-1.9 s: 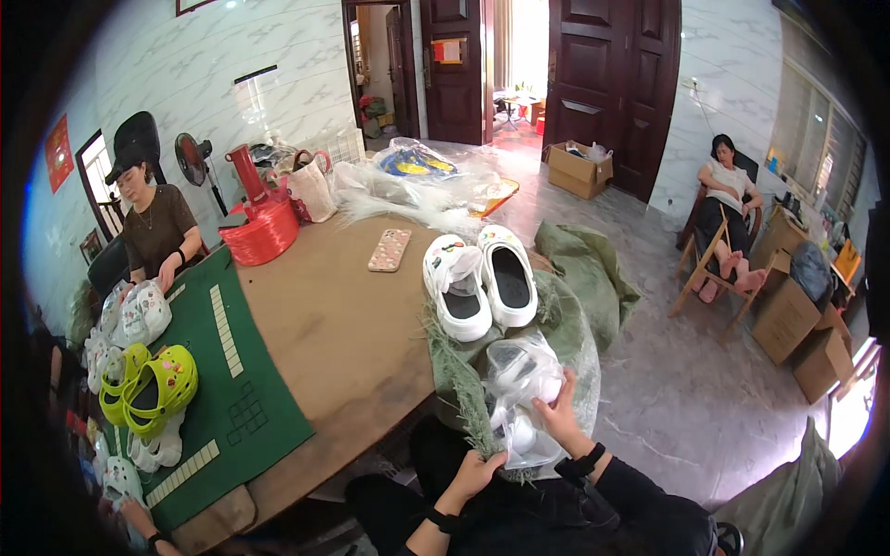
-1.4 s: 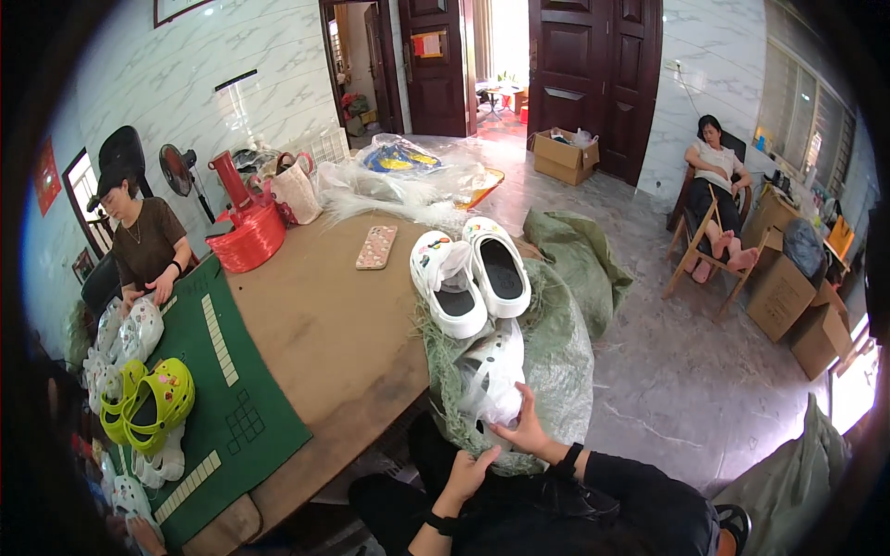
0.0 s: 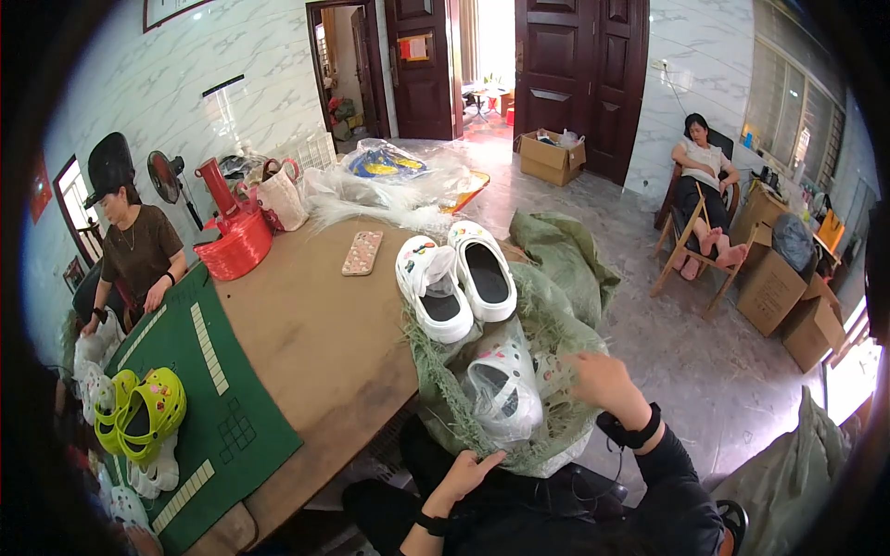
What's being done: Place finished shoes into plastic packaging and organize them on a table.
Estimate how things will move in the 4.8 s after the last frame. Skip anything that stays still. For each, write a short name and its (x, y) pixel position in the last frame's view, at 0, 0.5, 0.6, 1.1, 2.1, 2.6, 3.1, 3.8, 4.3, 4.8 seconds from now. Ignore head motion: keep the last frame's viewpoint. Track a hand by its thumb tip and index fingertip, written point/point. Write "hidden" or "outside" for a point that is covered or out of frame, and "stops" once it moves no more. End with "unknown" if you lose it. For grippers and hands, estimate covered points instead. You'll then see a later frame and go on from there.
green woven sack: (517, 373) (514, 377) (515, 379) (518, 388) (502, 387) (507, 365) (507, 387) (505, 389) (513, 383) (515, 383)
white clog with black insole: (483, 271) (483, 271) (483, 271) (483, 271) (463, 275) (452, 271) stops
white clog stuffed with plastic: (432, 289) (432, 289) (432, 289) (432, 289) (410, 288) (406, 294) stops
left hand: (502, 450)/(490, 471) (499, 452)/(495, 464) (498, 452)/(494, 464) (491, 451)/(494, 454) (490, 450)/(497, 449) (475, 429)/(480, 416) (468, 479)/(469, 483) (469, 482)/(474, 482) (487, 468)/(490, 478) (494, 462)/(501, 473)
right hand: (576, 383)/(569, 357) (537, 345)/(530, 332) (547, 354)/(542, 343) (593, 413)/(587, 407) (478, 288)/(485, 272) (532, 361)/(538, 364) (558, 473)/(545, 473) (524, 456)/(515, 440) (590, 374)/(599, 359) (584, 337)/(585, 333)

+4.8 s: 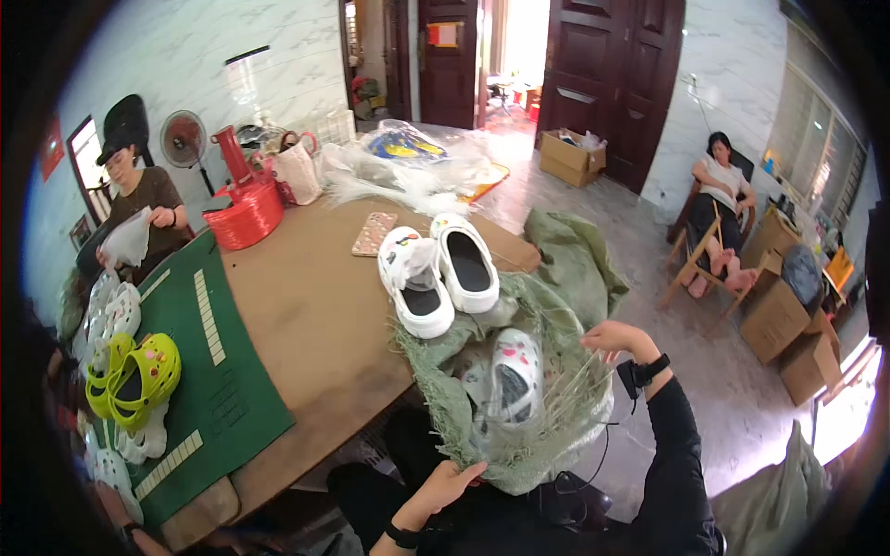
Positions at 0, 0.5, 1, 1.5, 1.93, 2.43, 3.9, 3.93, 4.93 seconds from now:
green woven sack: (512, 382) (448, 415) (445, 396) (429, 408) (510, 358) (527, 360) (345, 452) stops
left hand: (482, 461)/(488, 472) (495, 453)/(497, 457) (482, 445)/(481, 459) (462, 453)/(466, 447) (453, 470)/(455, 468) (449, 458)/(449, 460) (382, 441)/(387, 431) (356, 433)/(360, 422) (125, 403)/(107, 398)
right hand: (586, 343)/(587, 339) (462, 335)/(457, 287) (467, 416)/(448, 384) (441, 449)/(430, 416) (402, 505)/(386, 495) (424, 431)/(421, 412) (478, 311)/(466, 281) (480, 311)/(469, 282) (444, 408)/(428, 393)

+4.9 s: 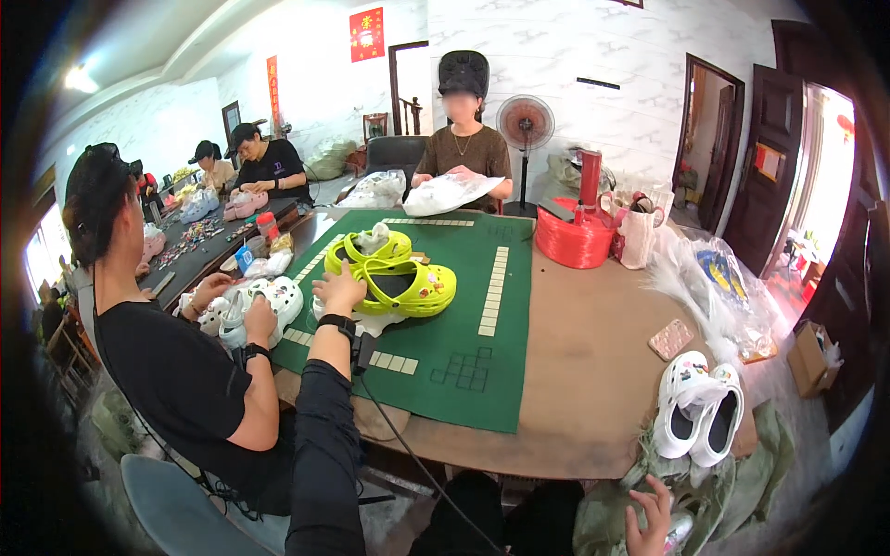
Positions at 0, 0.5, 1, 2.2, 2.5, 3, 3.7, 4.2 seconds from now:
lime green clog with charms: (367, 252) (368, 254) (347, 259) (405, 301) (399, 339) (441, 376) (517, 405) (521, 385)
lime green clog with charms: (406, 288) (406, 288) (410, 298) (440, 352) (451, 364) (506, 384) (593, 401) (591, 404)
clear plastic shoe bag: (371, 239) (371, 240) (349, 251) (436, 315) (414, 338) (445, 364) (517, 400) (522, 398)
left hand: (361, 282)/(343, 262) (367, 280)/(350, 265) (373, 297)/(353, 284) (415, 362)/(411, 326) (420, 380)/(394, 360) (459, 431)/(454, 417) (499, 465)/(499, 444) (513, 442)/(499, 407)
right hand: (633, 511)/(637, 494) (630, 516)/(632, 501) (626, 505)/(623, 495) (520, 482)/(518, 437) (444, 426)/(452, 389) (522, 432)/(513, 406) (582, 460)/(577, 435) (524, 424)/(523, 388)

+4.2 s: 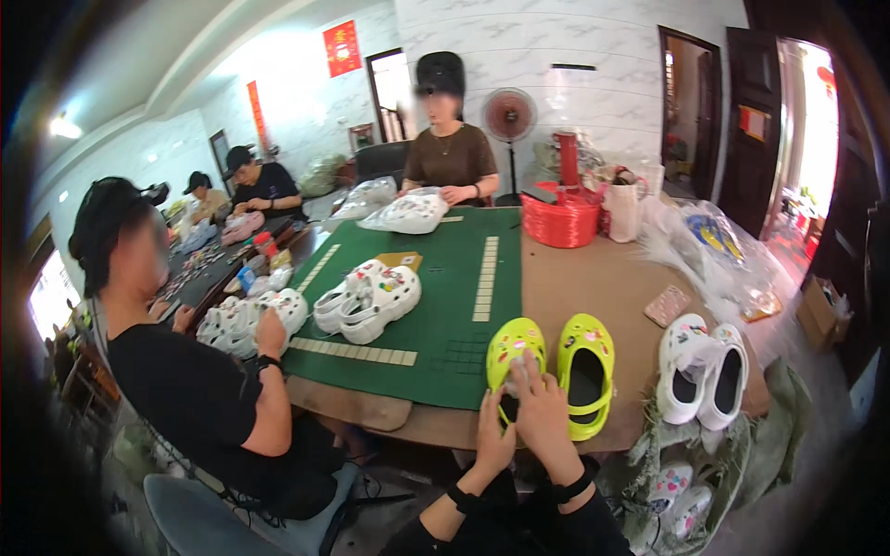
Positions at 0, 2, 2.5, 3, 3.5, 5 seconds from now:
clear plastic shoe bag: (517, 375) (523, 424) (520, 428) (488, 429) (504, 423) (460, 422)
left hand: (516, 422)/(499, 388) (551, 494)/(545, 466) (509, 476)/(480, 444) (424, 445)/(420, 436) (467, 461)/(474, 450) (424, 512)/(410, 497)
right hand: (522, 401)/(516, 365) (536, 498)/(543, 488) (522, 490)/(520, 477) (570, 469)/(574, 463) (525, 460)/(551, 437) (446, 437)/(456, 384)

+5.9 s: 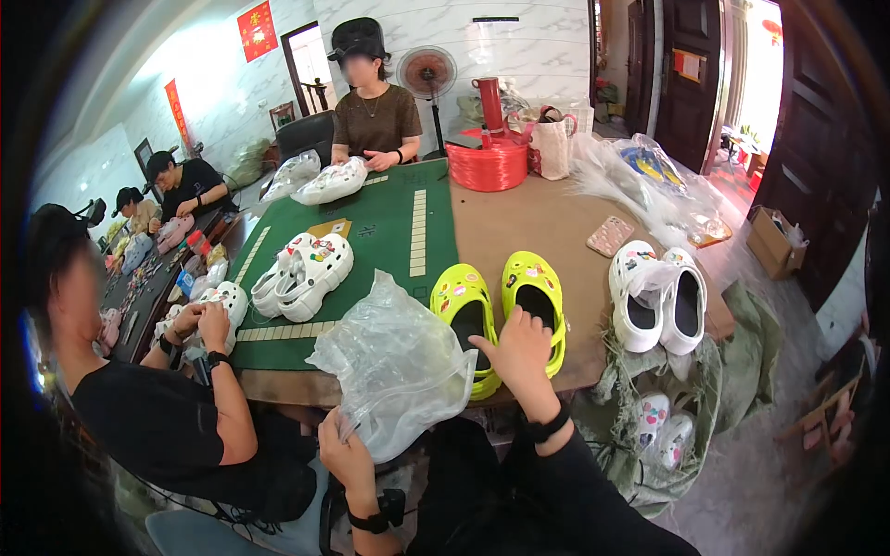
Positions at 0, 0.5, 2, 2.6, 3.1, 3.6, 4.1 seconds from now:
lime green clog with charms: (466, 325) (464, 332) (494, 491) (530, 471) (537, 420) (534, 416) (532, 413)
lime green clog with charms: (534, 311) (531, 315) (478, 390) (535, 387) (567, 366) stops
clear plastic shoe bag: (394, 364) (393, 367) (499, 316) (481, 311) (478, 305) (466, 310) (464, 309)
left hand: (345, 422)/(338, 409) (378, 432)/(363, 408) (445, 365)/(448, 344) (443, 371)/(446, 343) (446, 382)/(442, 370) (447, 398)/(453, 389) (451, 406)/(456, 396)
right hand: (478, 339)/(513, 320) (482, 325)/(517, 307) (537, 453)/(521, 433) (548, 435)/(548, 413) (555, 406)/(561, 385) (547, 407)/(556, 386) (546, 404)/(555, 385)

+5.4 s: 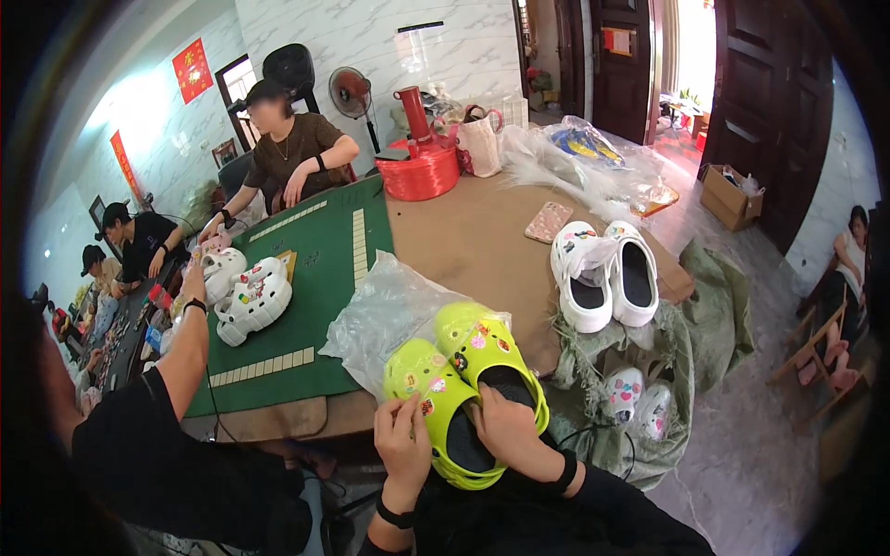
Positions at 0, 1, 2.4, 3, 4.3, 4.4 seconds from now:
lime green clog with charms: (442, 413) (407, 391) (405, 392) (404, 389) (429, 359) (430, 364)
lime green clog with charms: (489, 364) (472, 380) (471, 380) (466, 369) (490, 334) (491, 333)
clear plastic shoe bag: (403, 322) (421, 302) (441, 296) (442, 299) (458, 286) (458, 286)
left hand: (422, 412)/(416, 400) (467, 463)/(455, 451) (466, 463)/(451, 450) (464, 446)/(447, 431) (481, 416)/(482, 389) (456, 418)/(460, 398)
right hand: (472, 408)/(483, 387) (488, 373)/(489, 353) (513, 356)/(519, 349) (512, 375)/(517, 373) (468, 443)/(479, 391) (459, 456)/(469, 394)

